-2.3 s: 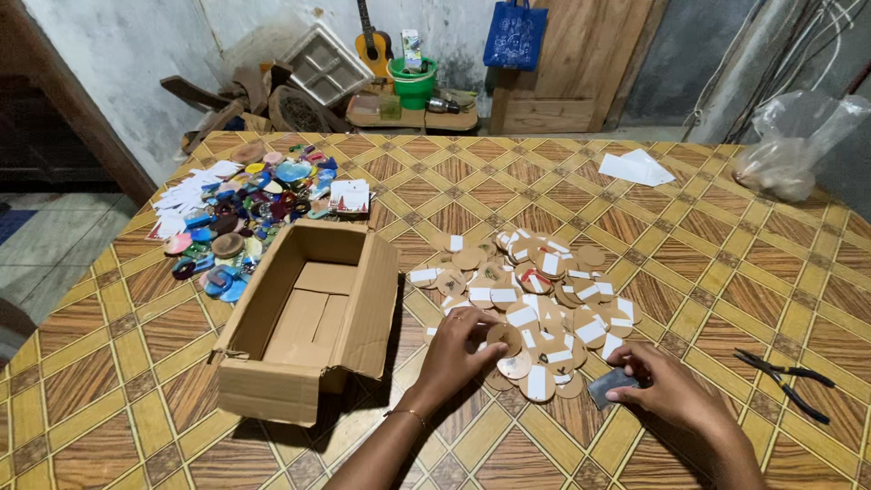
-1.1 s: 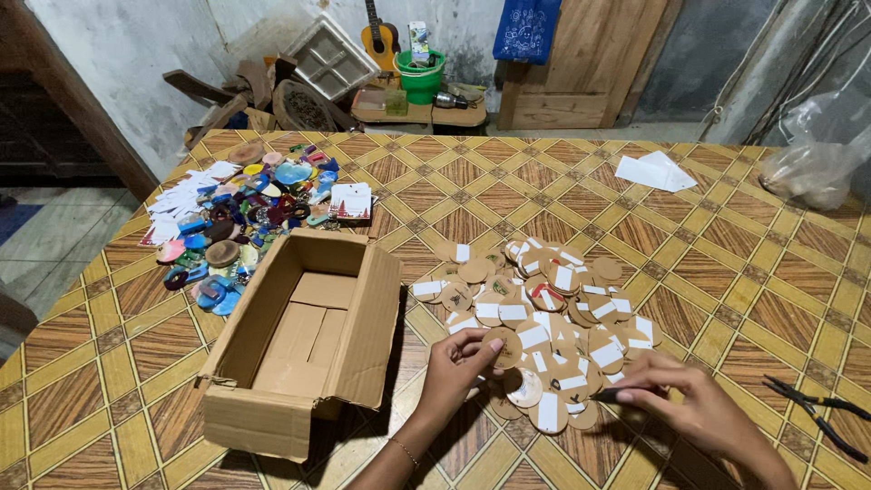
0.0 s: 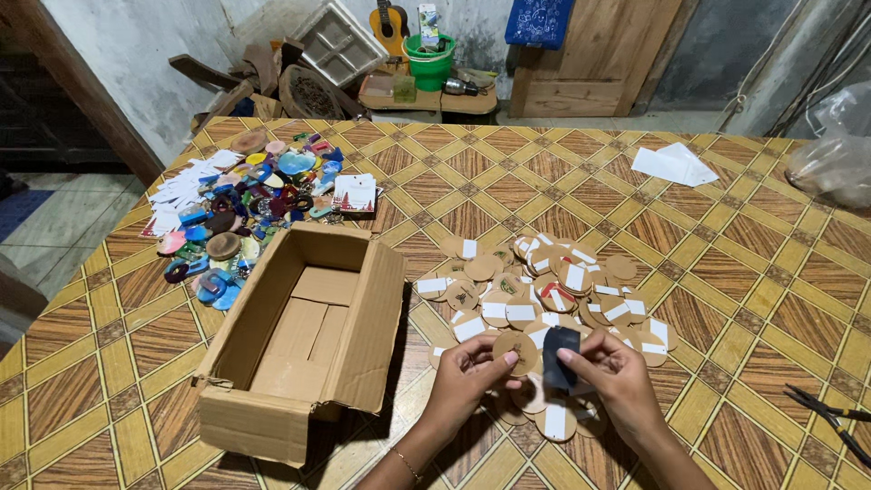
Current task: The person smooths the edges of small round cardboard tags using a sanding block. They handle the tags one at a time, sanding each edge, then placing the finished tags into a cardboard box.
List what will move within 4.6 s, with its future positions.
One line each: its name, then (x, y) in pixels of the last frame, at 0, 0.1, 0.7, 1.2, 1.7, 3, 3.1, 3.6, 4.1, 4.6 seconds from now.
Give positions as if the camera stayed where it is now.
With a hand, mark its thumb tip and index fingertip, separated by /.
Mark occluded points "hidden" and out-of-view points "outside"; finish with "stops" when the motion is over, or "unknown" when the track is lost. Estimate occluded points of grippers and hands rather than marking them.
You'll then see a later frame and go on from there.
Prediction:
round brown cardboard tag: (514, 354) (518, 357) (517, 355) (517, 357) (511, 358) hidden hidden (505, 376) hidden hidden
dark grey folded sandpaper: (561, 358) (571, 362) (557, 357) (544, 364) (537, 359) (518, 373) (515, 372) (531, 363) (522, 377) (527, 381)
left hand: (515, 357)/(518, 348) (519, 361)/(520, 349) (518, 362)/(513, 353) (514, 363)/(524, 346) (517, 361)/(532, 370) (519, 377)/(520, 382) (516, 378)/(525, 367) (513, 375)/(521, 338) (512, 380)/(520, 362) (510, 380)/(520, 363)
right hand: (568, 354)/(579, 358) (571, 355)/(590, 361) (551, 363)/(541, 349) (540, 373)/(535, 344) (538, 377)/(530, 339) (509, 404)/(510, 357) (520, 387)/(512, 346) (544, 382)/(523, 339) (520, 402)/(517, 350) (525, 396)/(521, 353)

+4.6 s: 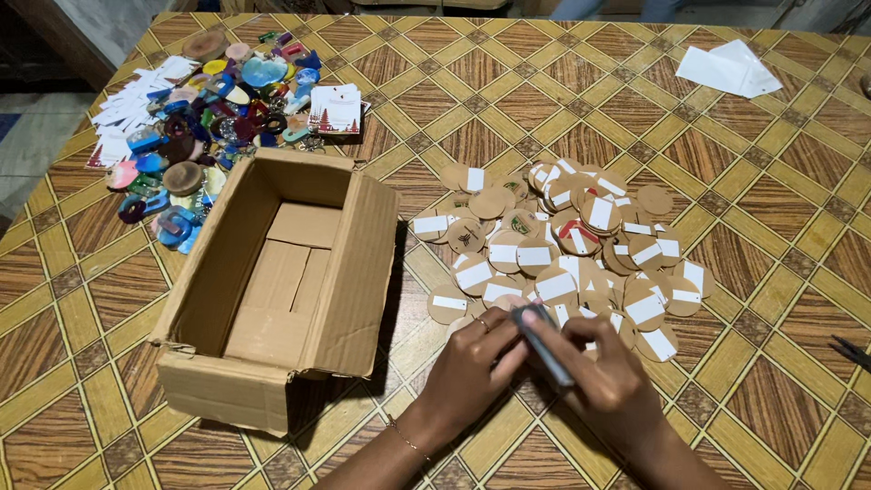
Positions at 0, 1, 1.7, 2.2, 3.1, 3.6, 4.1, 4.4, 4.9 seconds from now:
round brown cardboard tag: hidden (498, 336) (520, 328) (520, 325) (516, 321) (508, 315) (503, 312) (512, 320) (503, 313)
dark grey folded sandpaper: (543, 346) (534, 362) (559, 327) (559, 342) (571, 331) (564, 333) (557, 338) stops
left hand: (522, 341)/(534, 322) (494, 338)/(527, 294) (532, 328)/(534, 286) (523, 321)/(514, 312) (525, 320)/(507, 308) (510, 310)/(495, 311) (504, 303)/(488, 318) (518, 316)/(499, 318) (510, 310)/(496, 291)
right hand: (538, 360)/(537, 315) (532, 377)/(528, 338) (550, 345)/(553, 301) (547, 342)/(547, 304) (556, 338)/(537, 337) (549, 342)/(543, 353) (542, 345)/(541, 353) (548, 339)/(538, 343) (541, 342)/(529, 345)

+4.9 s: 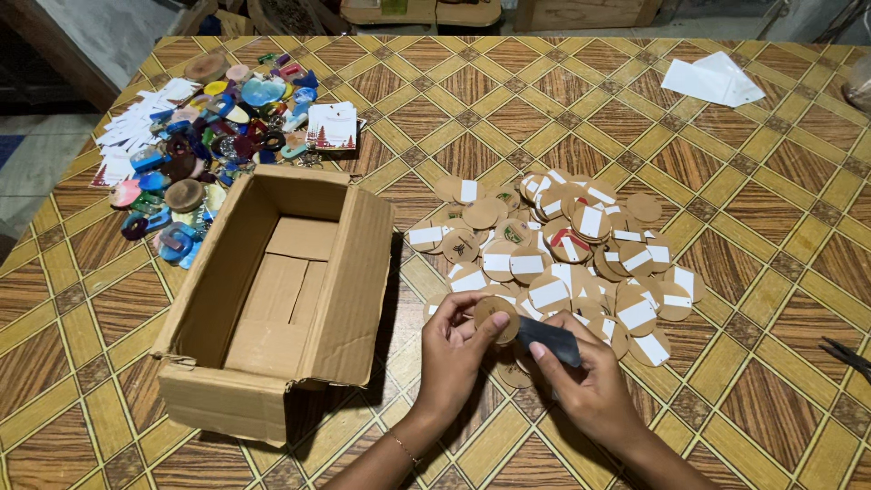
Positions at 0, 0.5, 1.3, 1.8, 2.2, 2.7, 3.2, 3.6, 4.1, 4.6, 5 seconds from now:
round brown cardboard tag: (495, 320) (494, 320) (505, 329) (496, 323) (513, 334) (518, 336) (518, 334) (505, 327) (520, 337) stops
dark grey folded sandpaper: (548, 340) (547, 343) (558, 333) (550, 337) (558, 331) (563, 330) (566, 329) (557, 336) stops
left hand: (502, 317)/(489, 299) (498, 314)/(483, 307) (509, 323)/(489, 323) (501, 315)/(494, 293) (514, 326)/(497, 321) (516, 329)/(500, 326) (515, 325)/(506, 330) (502, 320)/(501, 323) (518, 331)/(507, 330) (521, 333)/(510, 317) (515, 329)/(502, 328)
right hand: (533, 348)/(522, 351) (530, 354)/(526, 360) (543, 338)/(534, 354) (535, 342)/(525, 351) (545, 336)/(536, 341) (551, 332)/(541, 344) (551, 330)/(537, 338) (542, 342)/(538, 352) (549, 337)/(542, 342) (547, 338)/(543, 344) (550, 335)/(534, 317)

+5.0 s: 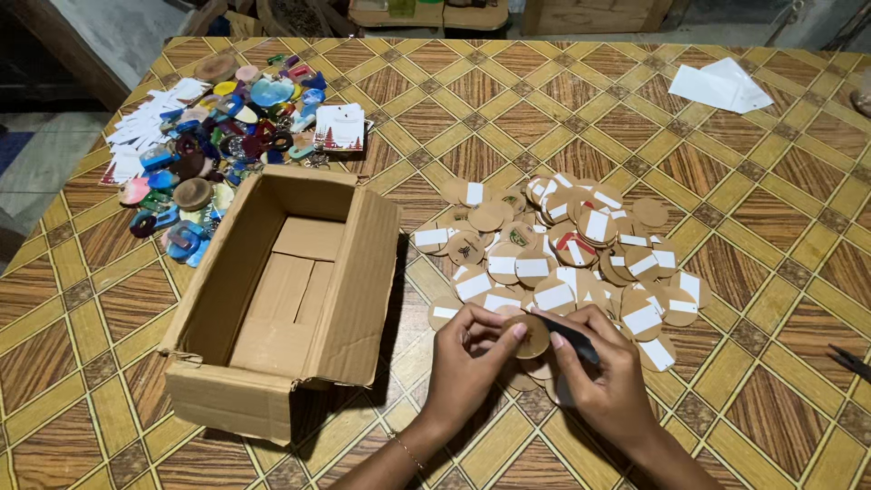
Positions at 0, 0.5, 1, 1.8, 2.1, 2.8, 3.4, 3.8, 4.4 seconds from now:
round brown cardboard tag: (525, 336) (525, 333) (512, 319) (521, 331) (522, 339) (514, 335) (514, 335) (518, 339) (505, 317)
dark grey folded sandpaper: (569, 338) (569, 331) (568, 331) (556, 336) (548, 335) (546, 337) (546, 339) (545, 337) (554, 345)
left hand: (522, 329)/(508, 328) (522, 327)/(506, 286) (508, 316)/(504, 296) (517, 326)/(501, 329) (524, 333)/(506, 330) (512, 325)/(505, 324) (514, 324)/(510, 318) (520, 329)/(516, 321) (498, 310)/(489, 300)
right hand: (556, 336)/(541, 318) (557, 338)/(548, 344) (556, 336)/(544, 351) (563, 349)/(538, 303) (571, 363)/(533, 305) (548, 362)/(533, 307) (569, 359)/(533, 308) (561, 360)/(533, 308) (544, 345)/(531, 311)

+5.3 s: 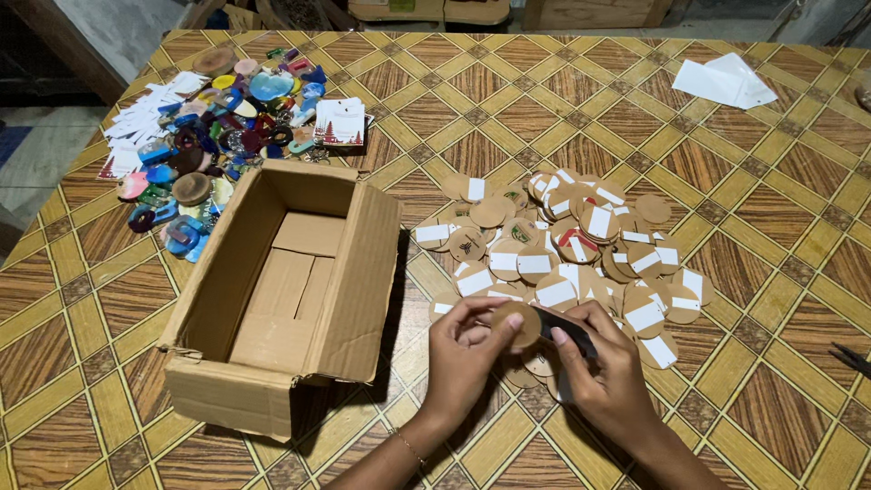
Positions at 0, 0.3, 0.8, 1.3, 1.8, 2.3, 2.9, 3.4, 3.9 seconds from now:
round brown cardboard tag: (516, 325) (529, 335) (531, 331) (521, 321) (525, 332) (529, 336) (531, 338) (519, 324) (527, 330)
left hand: (516, 323)/(508, 305) (528, 333)/(508, 329) (526, 332)/(506, 331) (516, 321)/(497, 323) (527, 331)/(507, 323) (529, 331)/(519, 315) (530, 334)/(508, 327) (518, 323)/(515, 295) (524, 327)/(511, 321)
right hand: (557, 336)/(548, 340) (560, 336)/(545, 301) (563, 332)/(555, 338) (564, 332)/(552, 344) (572, 330)/(561, 349) (570, 332)/(582, 371) (565, 330)/(566, 334) stops

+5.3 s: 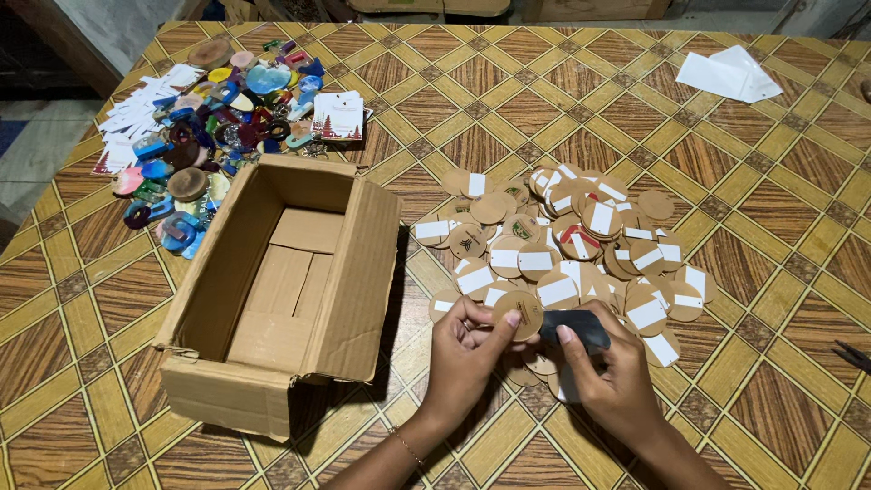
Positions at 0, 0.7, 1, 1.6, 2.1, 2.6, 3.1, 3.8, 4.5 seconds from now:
round brown cardboard tag: (517, 314) (515, 323) (515, 325) (515, 323) (522, 328) (513, 315) (518, 328) (520, 335) (519, 343)
dark grey folded sandpaper: (574, 328) (550, 333) (551, 334) (550, 333) (595, 314) (590, 315) (566, 338) (555, 334) (545, 339)
left hand: (515, 318)/(492, 326) (514, 320)/(493, 332) (514, 321)/(488, 331) (515, 322)/(490, 326) (528, 327)/(519, 317) (531, 335)/(519, 305) (532, 332)/(540, 317) (537, 341)/(544, 322) (547, 344)/(546, 353)
right hand: (562, 332)/(549, 335) (582, 361)/(539, 298) (558, 352)/(537, 299) (542, 353)/(538, 301) (581, 319)/(575, 322) (574, 320)/(568, 323) (545, 352)/(546, 310) (573, 348)/(537, 306) (531, 366)/(533, 314)

